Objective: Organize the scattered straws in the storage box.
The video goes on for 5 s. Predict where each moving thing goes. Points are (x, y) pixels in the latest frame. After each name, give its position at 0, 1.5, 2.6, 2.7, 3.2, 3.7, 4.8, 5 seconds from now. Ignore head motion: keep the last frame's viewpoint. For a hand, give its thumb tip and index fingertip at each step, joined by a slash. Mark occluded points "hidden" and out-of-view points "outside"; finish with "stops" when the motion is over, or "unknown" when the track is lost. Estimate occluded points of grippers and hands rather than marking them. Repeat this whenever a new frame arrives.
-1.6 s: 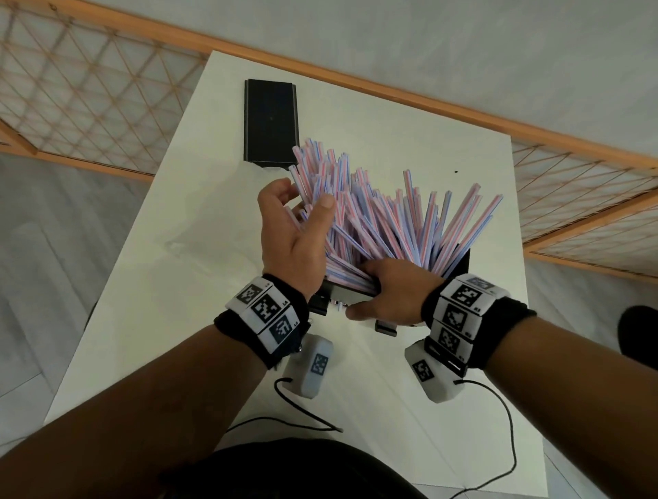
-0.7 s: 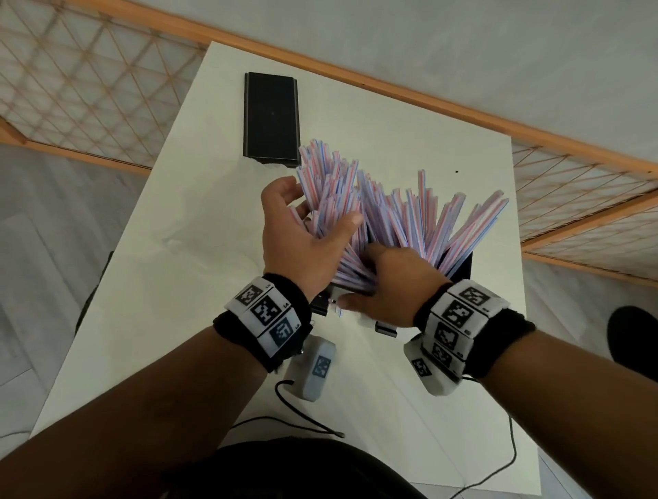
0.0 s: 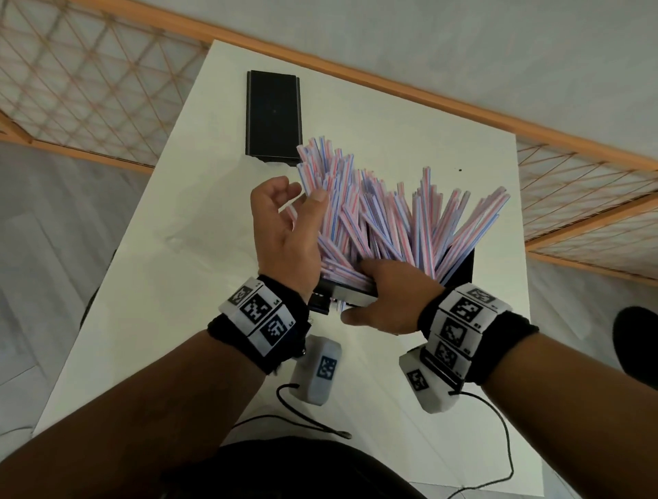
left hand: (319, 192)/(293, 184) (343, 197)/(303, 191) (375, 210)/(307, 180) (368, 207)/(301, 179) (342, 194)/(303, 186) (383, 226)/(314, 179) (401, 193)/(329, 163) (383, 205)/(317, 164)
right hand: (339, 315)/(357, 281) (330, 303)/(363, 300) (327, 283)/(347, 240) (329, 281)/(352, 252) (354, 298)/(392, 295) (321, 298)/(344, 260) (359, 267)/(391, 263) (365, 273)/(379, 248)

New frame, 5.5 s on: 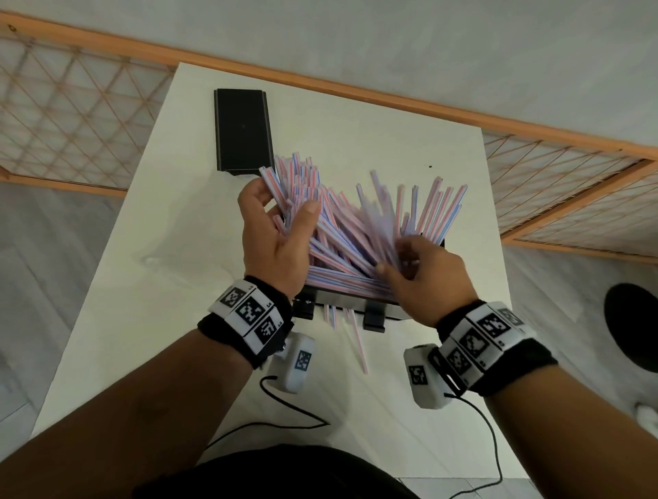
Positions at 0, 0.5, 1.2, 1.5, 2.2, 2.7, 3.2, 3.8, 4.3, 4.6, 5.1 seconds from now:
bunch of pink and blue striped straws: (344, 228) (347, 232) (337, 231) (332, 229) (317, 222) (324, 231) (320, 223) (335, 232) (341, 231) (345, 234) (347, 234)
single pink striped straw: (359, 343) (359, 343) (359, 343) (359, 343) (359, 343) (359, 343) (359, 343) (359, 343) (359, 343) (359, 343) (371, 384)
left hand: (307, 202)/(276, 185) (300, 200)/(278, 186) (304, 197)/(281, 187) (299, 197)/(281, 188) (300, 198)/(280, 192) (307, 199)/(284, 191) (301, 202)/(279, 189) (318, 209)/(284, 193) (320, 215)/(282, 195) (337, 207)/(285, 186) (331, 209)/(284, 189)
right hand: (380, 264)/(394, 252) (422, 253)/(460, 242) (353, 296)/(377, 218) (355, 257)/(381, 218) (328, 258)/(331, 212) (325, 273)/(362, 247) (324, 266)/(352, 223) (346, 307)/(373, 294) (362, 313)/(375, 316) (341, 342)/(338, 319) (345, 327)/(348, 323)

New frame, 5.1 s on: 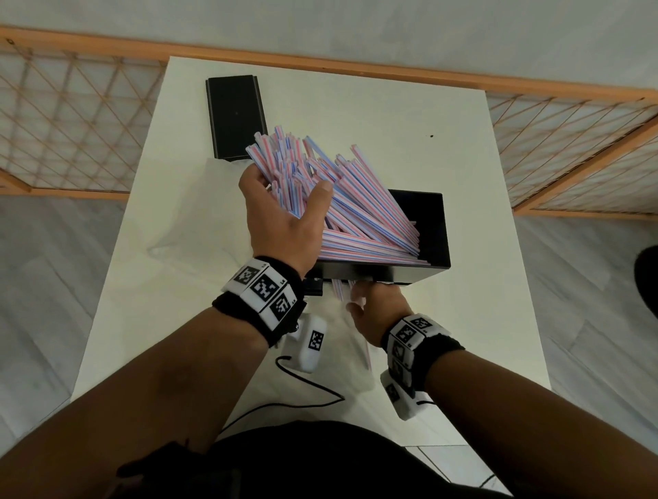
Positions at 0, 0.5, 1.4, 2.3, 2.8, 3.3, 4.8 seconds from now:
single pink striped straw: (365, 345) (345, 314) hidden hidden hidden hidden hidden
single pink striped straw: hidden hidden hidden (342, 288) (342, 289) (345, 291) (311, 311)
left hand: (321, 181)/(273, 165) (317, 182)/(271, 165) (328, 240)/(316, 252) (337, 258)/(318, 263) (336, 259)/(320, 262) (337, 257)/(318, 261) (337, 240)/(312, 256)
right hand: (350, 302)/(354, 299) (354, 345)/(354, 342) (353, 281)/(377, 288) (344, 285)/(344, 289) (340, 296)/(341, 304) (335, 299)/(345, 302) (327, 286)/(336, 302)

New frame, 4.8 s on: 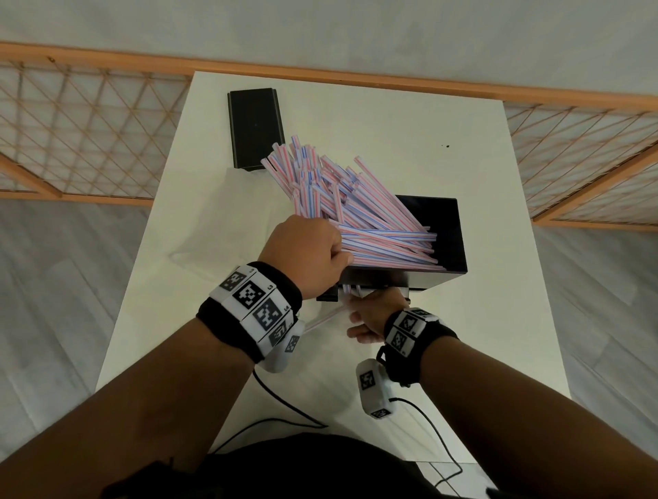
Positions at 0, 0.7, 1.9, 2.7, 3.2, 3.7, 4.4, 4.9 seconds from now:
single pink striped straw: (325, 319) (306, 330) (364, 263) hidden hidden hidden hidden hidden
left hand: (352, 249)/(327, 264) (350, 249)/(326, 263) (326, 185)/(330, 193) (306, 152)/(260, 142) (311, 188)/(292, 193) (326, 187)/(296, 189) (354, 212)/(286, 179) (313, 180)/(289, 185)
right hand: (341, 294)/(350, 311) (323, 326)/(324, 330) (387, 254)/(402, 254) (365, 271)/(397, 262) (339, 283)/(372, 270) (332, 289)/(356, 269) (321, 285)/(338, 238) (354, 292)/(359, 276)

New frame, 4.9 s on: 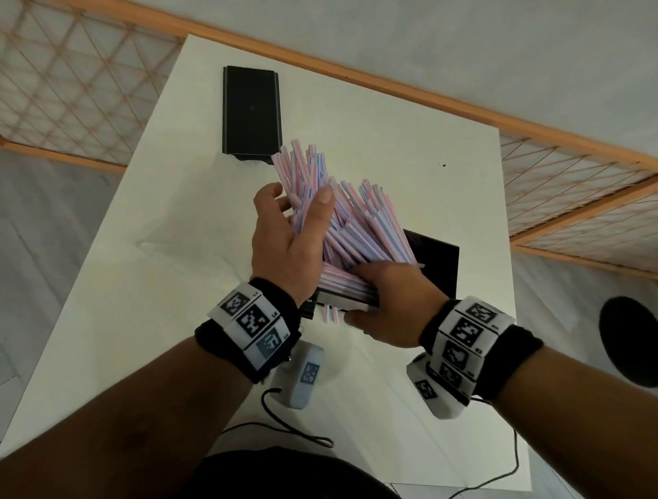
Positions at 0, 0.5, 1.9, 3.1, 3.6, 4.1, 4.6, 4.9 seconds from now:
bunch of pink and blue striped straws: (343, 224) (341, 217) (351, 225) (353, 223) (355, 227) (355, 226) stops
left hand: (321, 190)/(290, 188) (365, 221)/(302, 195) (347, 204)/(299, 188) (351, 234)/(300, 201) (342, 213)/(300, 201) stops
right hand: (344, 312)/(350, 295) (309, 307)/(320, 275) (346, 312)/(355, 291) (334, 312)/(351, 259) (357, 314)/(367, 282) (344, 321)/(353, 295) (328, 323)/(346, 281) (332, 331)/(341, 289)

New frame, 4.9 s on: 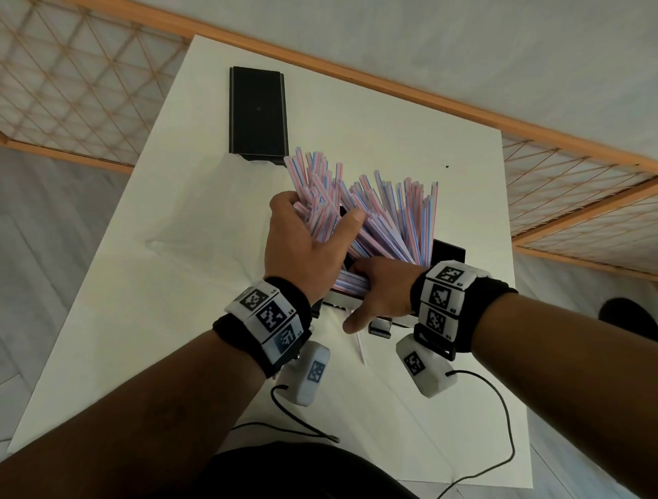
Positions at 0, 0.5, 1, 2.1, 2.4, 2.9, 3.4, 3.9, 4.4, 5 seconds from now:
left hand: (355, 212)/(312, 202) (361, 215)/(311, 203) (357, 222)/(310, 203) (368, 212)/(317, 201) (364, 213)/(315, 199) (366, 215)/(314, 201) (372, 219)/(312, 201) (361, 214)/(303, 189) (360, 202)/(303, 168) (329, 179)/(297, 169)
right hand: (340, 329)/(348, 288) (345, 319)/(356, 294) (338, 325)/(355, 295) (336, 331)/(345, 270) (337, 329)/(337, 269) (339, 324)/(339, 261) (318, 301)/(330, 251) (322, 288)/(339, 224) (362, 253)/(369, 258) (374, 255)/(377, 229)

